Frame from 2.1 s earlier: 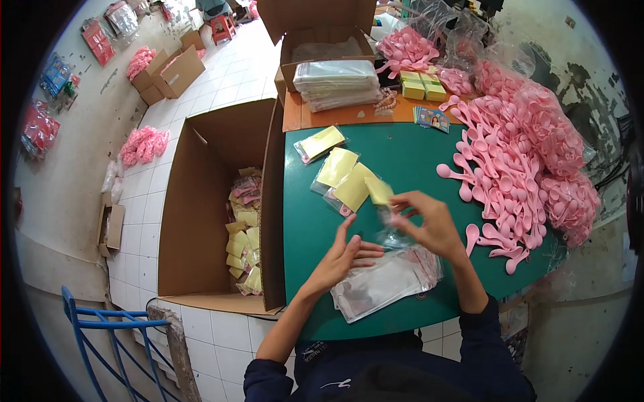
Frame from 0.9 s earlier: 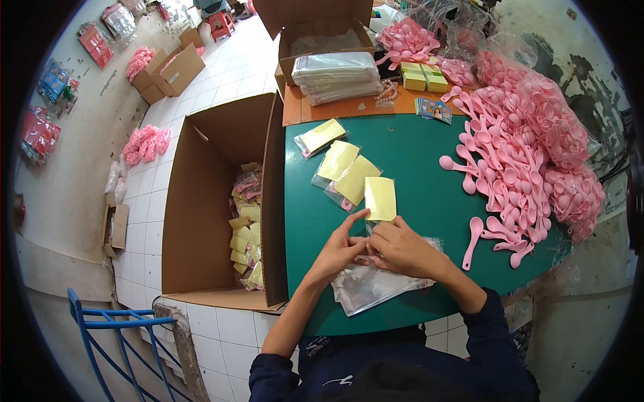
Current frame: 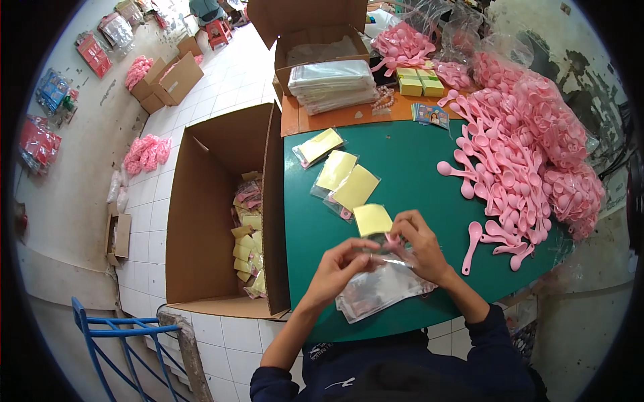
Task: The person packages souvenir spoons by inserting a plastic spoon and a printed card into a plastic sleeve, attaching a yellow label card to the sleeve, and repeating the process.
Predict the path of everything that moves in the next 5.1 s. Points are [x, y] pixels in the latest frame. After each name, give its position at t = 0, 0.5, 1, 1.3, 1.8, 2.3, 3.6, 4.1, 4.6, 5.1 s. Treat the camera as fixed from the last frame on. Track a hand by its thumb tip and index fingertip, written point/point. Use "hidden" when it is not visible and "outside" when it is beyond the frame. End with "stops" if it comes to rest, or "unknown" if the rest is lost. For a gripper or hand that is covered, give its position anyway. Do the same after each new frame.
packaged spoon with yellow card: [374, 224] [363, 254] [364, 256] [362, 255] [373, 208] [327, 152] stops
packaged spoon with yellow card: [353, 190] [353, 190] [353, 190] [353, 190] [353, 190] [342, 165] stops
packaged spoon with yellow card: [334, 172] [334, 172] [334, 172] [334, 172] [334, 172] [312, 149] stops
packaged spoon with yellow card: [319, 147] [319, 147] [319, 147] [319, 147] [319, 147] [307, 130] stops
pink plastic spoon: [455, 172] [455, 172] [455, 172] [455, 172] [450, 170] [453, 161] [414, 253] [418, 244] [417, 238] [415, 243]
left hand: [367, 257]/[375, 243] [366, 292]/[361, 284] [360, 281]/[353, 279] [360, 284]/[355, 270] [360, 229]/[362, 214] [316, 170]/[309, 155] [387, 259]/[387, 248] [389, 257]/[393, 241] [386, 255]/[386, 238] [389, 256]/[392, 235]
right hand: [384, 250]/[391, 230] [390, 281]/[391, 276] [389, 268]/[392, 267] [387, 269]/[383, 258] [449, 182]/[444, 169] [458, 169]/[455, 164] [432, 248]/[433, 238] [429, 238]/[442, 217] [427, 233]/[434, 210] [426, 234]/[430, 209]

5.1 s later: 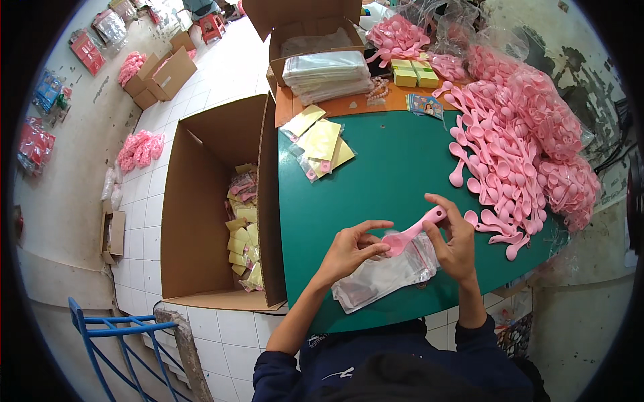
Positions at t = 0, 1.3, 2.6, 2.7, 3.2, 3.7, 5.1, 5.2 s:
pink plastic spoon: [414, 231] [363, 231] [381, 263] [381, 260] [376, 247] hidden [389, 274] [388, 274]
clear plastic sleeve: [387, 251] [370, 222] [390, 255] [388, 254] [369, 228] [368, 234] [376, 252] [376, 252]
printed card with yellow back: hidden [434, 99] [385, 248] [380, 250] [369, 218] [368, 226] [375, 246] [375, 246]
left hand: [387, 246]/[389, 225] [361, 206]/[377, 206] [359, 262]/[360, 227] [359, 257]/[356, 221] [357, 272]/[347, 242] [351, 273]/[342, 238] [365, 289]/[363, 279] [365, 288]/[363, 282]
right hand: [424, 223]/[428, 197] [441, 107]/[444, 94] [400, 250]/[399, 241] [400, 253]/[401, 246] [380, 285]/[377, 269] [365, 290]/[368, 280] [397, 285]/[397, 277] [398, 285]/[398, 276]

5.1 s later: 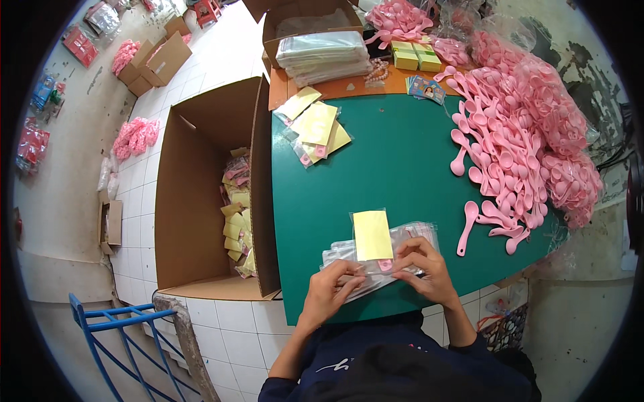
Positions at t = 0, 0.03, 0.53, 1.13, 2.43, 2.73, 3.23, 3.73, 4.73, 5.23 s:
pink plastic spoon: [385, 264] [385, 264] [388, 266] [386, 269] [349, 183] stops
clear plastic sleeve: [373, 241] [373, 241] [374, 242] [374, 245] [332, 168] stops
printed card with yellow back: [372, 235] [372, 235] [373, 236] [373, 238] [330, 163] stops
pink plastic spoon: [468, 226] [468, 226] [468, 226] [468, 226] [446, 223] [433, 229] [425, 216] [414, 211] [392, 234] [348, 210]
clear plastic sleeve: hidden hidden hidden hidden hidden [382, 256] [367, 230] [369, 248] [384, 245] [359, 215]
left hand: [361, 278]/[359, 268] [361, 278]/[359, 271] [365, 271]/[359, 266] [361, 268]/[357, 247] [374, 243]/[375, 230] [371, 241]/[369, 235] [367, 231]/[364, 217] [371, 243]/[366, 219] [381, 230]/[388, 217] [336, 202]/[363, 204]
right hand: [394, 276]/[394, 267] [394, 275]/[395, 267] [396, 257]/[396, 257] [409, 256]/[408, 238] [455, 233]/[452, 225] [444, 228]/[455, 215] [442, 214]/[453, 204] [438, 207]/[456, 192] [408, 220]/[423, 206] [436, 85]/[434, 84]

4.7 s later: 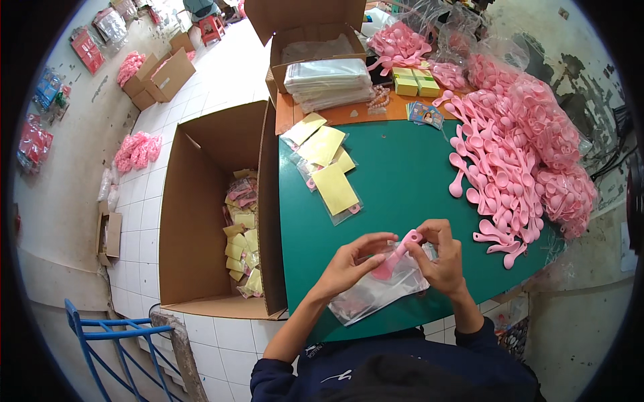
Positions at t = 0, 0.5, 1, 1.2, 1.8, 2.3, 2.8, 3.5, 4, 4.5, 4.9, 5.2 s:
pink plastic spoon: [397, 254] [361, 238] [345, 242] [349, 247] [366, 263] [369, 279] [386, 288] hidden hidden hidden [378, 273] [376, 274]
clear plastic sleeve: [387, 265] [365, 238] [351, 230] [357, 230] [376, 254] [384, 268] [396, 272] [386, 244] [365, 247] [368, 251] stops
printed card with yellow back: hidden hidden [441, 106] [408, 159] [405, 242] [400, 260] [390, 257] [377, 234] [366, 237] [368, 243] stops
left hand: [384, 252]/[390, 239] [343, 226]/[368, 227] [327, 217]/[347, 216] [341, 217]/[358, 217] [372, 242]/[378, 243] [379, 257]/[383, 256] [393, 273]/[388, 230] [355, 279]/[345, 248] [353, 296]/[347, 265] [357, 295]/[350, 263] [361, 285]/[352, 256] [356, 289]/[354, 267]
right hand: [410, 242]/[424, 228] [434, 112]/[432, 110] [448, 108]/[451, 102] [427, 156]/[421, 140] [420, 237]/[402, 225] [411, 254]/[414, 244] [404, 276]/[408, 266] [398, 271]/[398, 253] [362, 300]/[361, 287] [369, 308]/[373, 299] [376, 314]/[380, 308] [494, 207]/[491, 203]

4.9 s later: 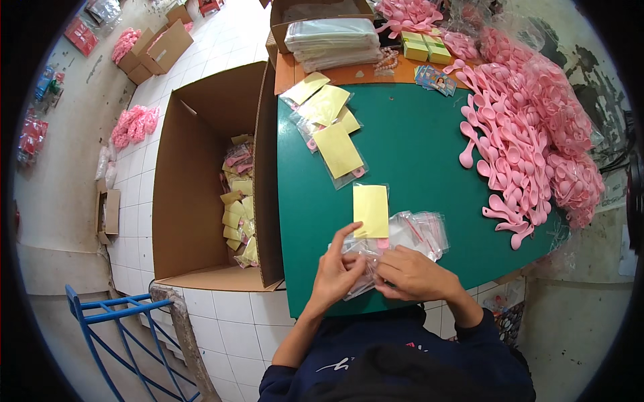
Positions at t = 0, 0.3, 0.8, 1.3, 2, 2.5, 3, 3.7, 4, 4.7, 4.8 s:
pink plastic spoon: [382, 243] [380, 245] [388, 256] [398, 263] [395, 265] [393, 268] [398, 265] [396, 269] [395, 267] [376, 170] [376, 170]
clear plastic sleeve: [371, 221] [370, 221] [374, 236] [380, 241] [376, 241] [376, 242] [378, 241] [375, 246] [376, 244] [364, 148] [364, 148]
printed card with yellow back: [370, 211] [371, 211] [373, 225] [378, 234] [376, 235] [376, 236] [377, 236] [375, 240] [376, 238] [363, 142] [363, 142]
pink plastic spoon: hidden hidden hidden hidden hidden hidden hidden hidden [498, 213] [484, 201] [476, 197]
left hand: [364, 256]/[355, 224] [358, 260]/[357, 236] [357, 280]/[360, 255] [371, 281]/[365, 268] [373, 274]/[368, 262] [375, 276]/[372, 268] [357, 265]/[347, 253] [367, 278]/[363, 272] [366, 277]/[360, 249] [388, 233]/[383, 221] [392, 234]/[387, 224]
right hand: [379, 289]/[383, 282] [507, 182]/[503, 179] [384, 273]/[388, 260] [401, 274]/[403, 266] [400, 266]/[396, 265] [398, 267]/[396, 267] [402, 265]/[398, 265] [400, 263]/[402, 257] [400, 264]/[398, 241] [486, 208]/[486, 194] [479, 204]/[480, 192]

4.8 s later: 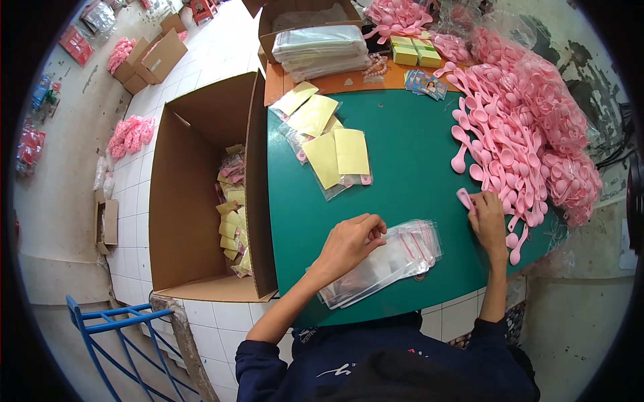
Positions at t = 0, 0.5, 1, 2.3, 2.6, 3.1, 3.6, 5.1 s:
pink plastic spoon: hidden [465, 221] [429, 233] [341, 218] [334, 222] [340, 231] [371, 242] hidden
clear plastic sleeve: hidden [374, 259] [378, 255] [350, 202] [344, 204] [351, 217] [381, 235] [351, 235]
printed card with yellow back: hidden hidden hidden [430, 86] [422, 83] [397, 182] [386, 221] [350, 226]
left hand: [383, 243]/[378, 232] [381, 244]/[376, 237] [386, 251]/[381, 233] [339, 186]/[361, 183] [334, 184]/[355, 183] [353, 196]/[369, 200] [375, 229]/[371, 192] [340, 283]/[331, 249]
right hand: [472, 208]/[473, 196] [464, 217]/[469, 189] [437, 220]/[443, 209] [434, 88]/[437, 80] [438, 87]/[438, 75] [414, 173]/[396, 155] [385, 230]/[383, 216] [357, 297]/[357, 285]

